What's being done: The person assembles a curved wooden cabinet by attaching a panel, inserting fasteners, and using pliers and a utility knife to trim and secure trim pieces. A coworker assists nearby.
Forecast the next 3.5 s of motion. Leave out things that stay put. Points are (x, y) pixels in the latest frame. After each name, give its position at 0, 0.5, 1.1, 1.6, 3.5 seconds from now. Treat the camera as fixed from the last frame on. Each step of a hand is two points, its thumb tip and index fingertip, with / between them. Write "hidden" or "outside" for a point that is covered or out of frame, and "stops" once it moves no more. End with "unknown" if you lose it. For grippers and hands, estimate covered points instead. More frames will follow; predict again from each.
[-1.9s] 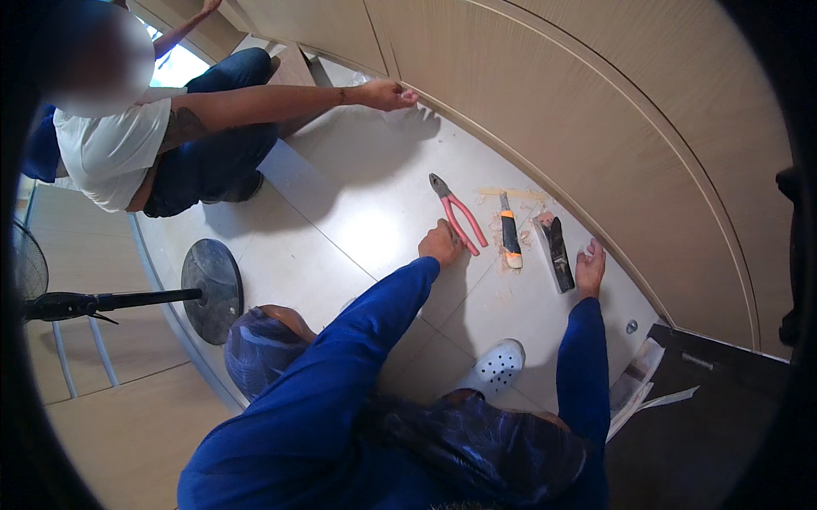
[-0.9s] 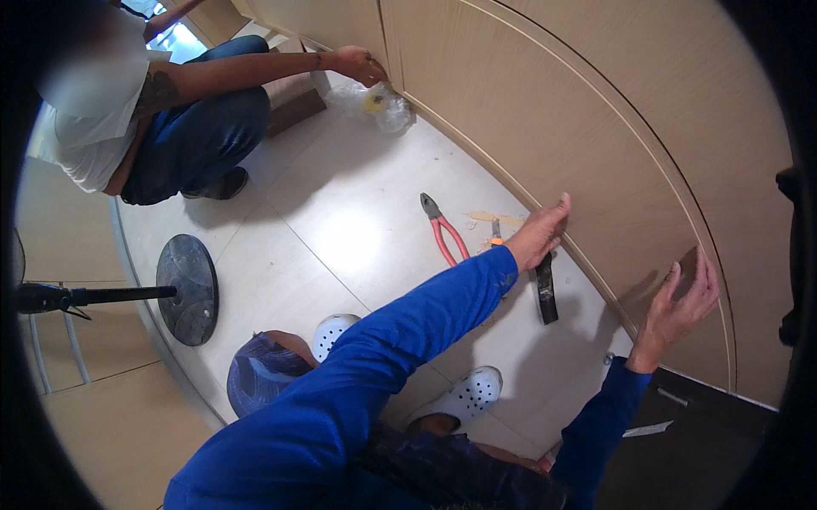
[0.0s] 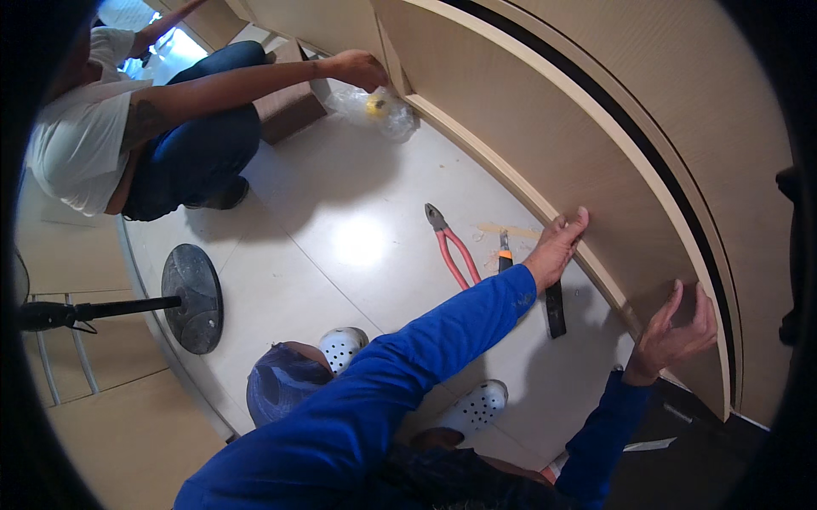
light wood tilt-out cabinet door: (574, 159) (578, 164) (582, 163) (580, 165) (592, 189)
left hand: (582, 207)/(584, 222) (582, 209)/(578, 234) (583, 209)/(578, 231) (578, 207)/(578, 230) (513, 51)/(468, 6)
right hand: (682, 282)/(704, 283) (690, 279)/(711, 269) (695, 275)/(716, 269) (692, 272)/(709, 265) (687, 308)/(725, 331)

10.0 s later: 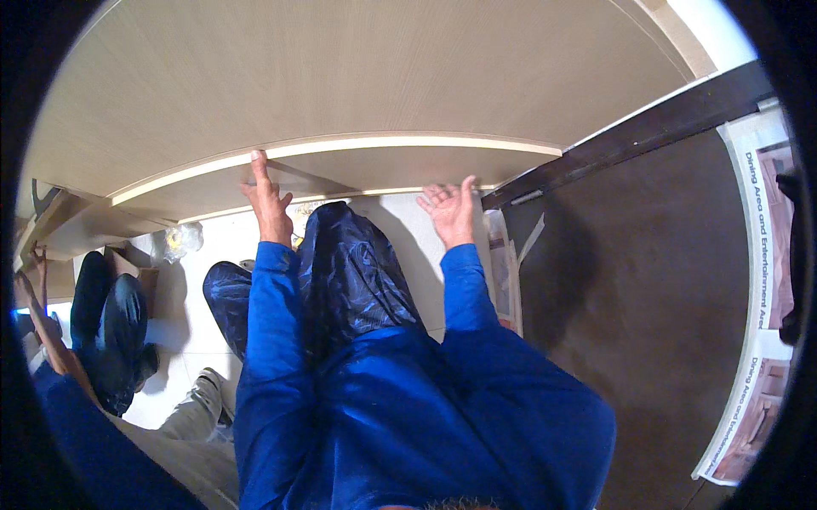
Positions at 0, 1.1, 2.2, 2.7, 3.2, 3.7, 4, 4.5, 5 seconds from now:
light wood tilt-out cabinet door: (338, 168) (337, 185) (320, 186) (306, 185) (300, 190) (302, 189) (290, 178) (294, 192) (299, 187)
left hand: (256, 154)/(248, 176) (230, 186)/(241, 185) (269, 229)/(278, 229) (264, 223)/(275, 223) (254, 226)/(268, 229) (261, 226)/(272, 222) (252, 205)/(260, 205) (259, 237)/(270, 234) (255, 215)/(261, 210)
right hand: (470, 179)/(444, 184) (457, 166)/(445, 165) (473, 213)/(456, 212) (469, 207)/(456, 204) (466, 212)/(451, 212) (467, 209)/(450, 211) (471, 185)/(450, 196) (459, 217)/(444, 221) (469, 194)/(447, 195)

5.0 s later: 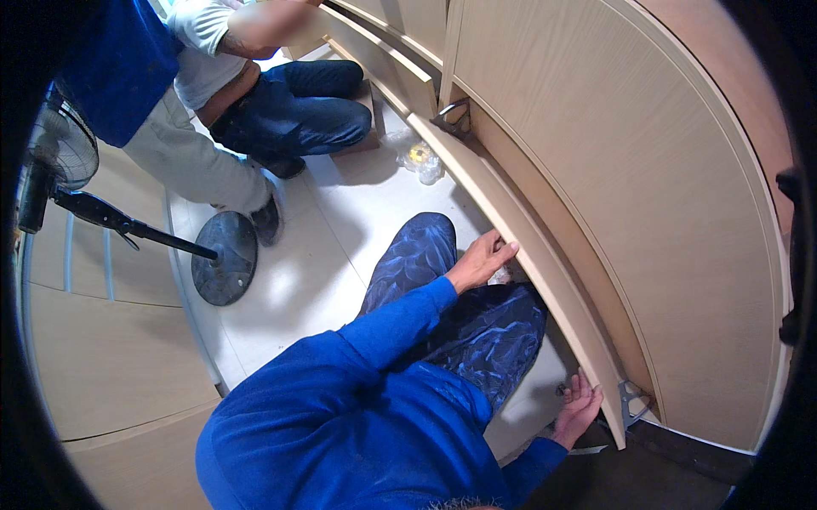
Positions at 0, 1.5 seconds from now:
left hand: (517, 245)/(514, 243) (560, 203)/(556, 217)
right hand: (603, 387)/(590, 372) (765, 281)/(785, 265)

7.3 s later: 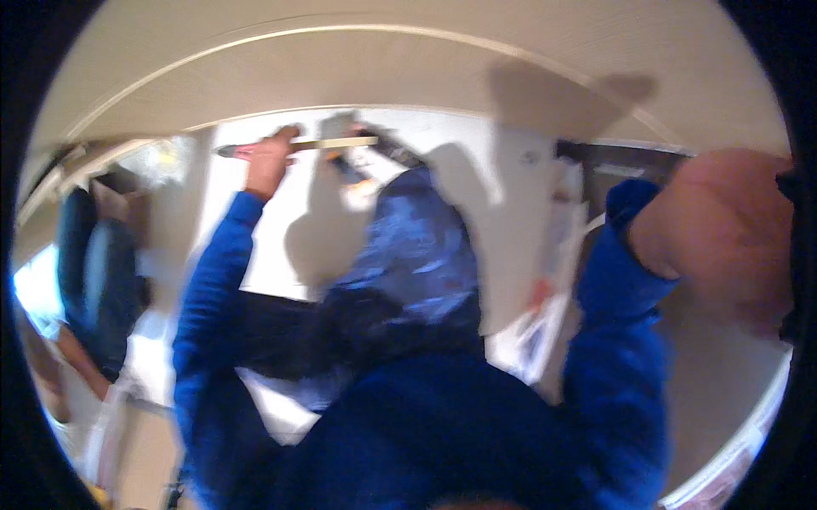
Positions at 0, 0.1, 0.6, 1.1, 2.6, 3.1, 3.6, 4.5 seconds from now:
light wood tilt-out cabinet door: (364, 68) (364, 68) (364, 68) (364, 68) (513, 98) (520, 91) (504, 96) (499, 136)
black hand plane: (393, 148) (393, 148) (390, 155) (367, 146) (351, 179) stops
thin wooden strip: (334, 143) (357, 146) hidden hidden (394, 157) stops
left hand: (291, 145)/(301, 132) (317, 144)/(330, 127) (384, 142)/(395, 130) (323, 153)/(333, 120) (357, 61)/(406, 18) (371, 77)/(397, 50) (352, 51)/(384, 9) (344, 125)/(365, 96)
right hand: (649, 81)/(656, 34) (494, 98)/(490, 69) (432, 205)/(423, 202) (371, 170)/(366, 163) (452, 106)/(442, 95) (443, 103)/(435, 91) (457, 118)/(451, 99) (455, 168)/(445, 165)

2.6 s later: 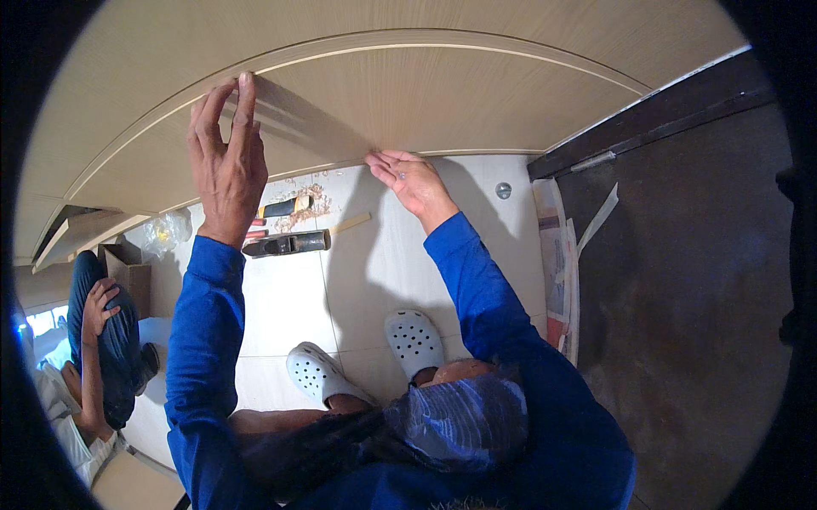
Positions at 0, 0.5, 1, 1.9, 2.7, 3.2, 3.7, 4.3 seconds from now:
light wood tilt-out cabinet door: (357, 102) (382, 102) (348, 104) (347, 143) (378, 159) (368, 163) (293, 174) (263, 185)
left hand: (250, 125)/(257, 75) (274, 138)/(286, 108) (246, 118)/(245, 75) (248, 181)/(250, 150) (273, 238)/(277, 221) (272, 238)/(277, 220) (283, 229)/(281, 194) (233, 220)/(230, 191)
right hand: (390, 158)/(381, 151) (384, 159)/(377, 149) (394, 168)/(392, 153) (403, 219)/(392, 218) (536, 163)/(525, 161) (530, 101)/(531, 99) (543, 185)/(542, 154) (416, 229)/(420, 175)

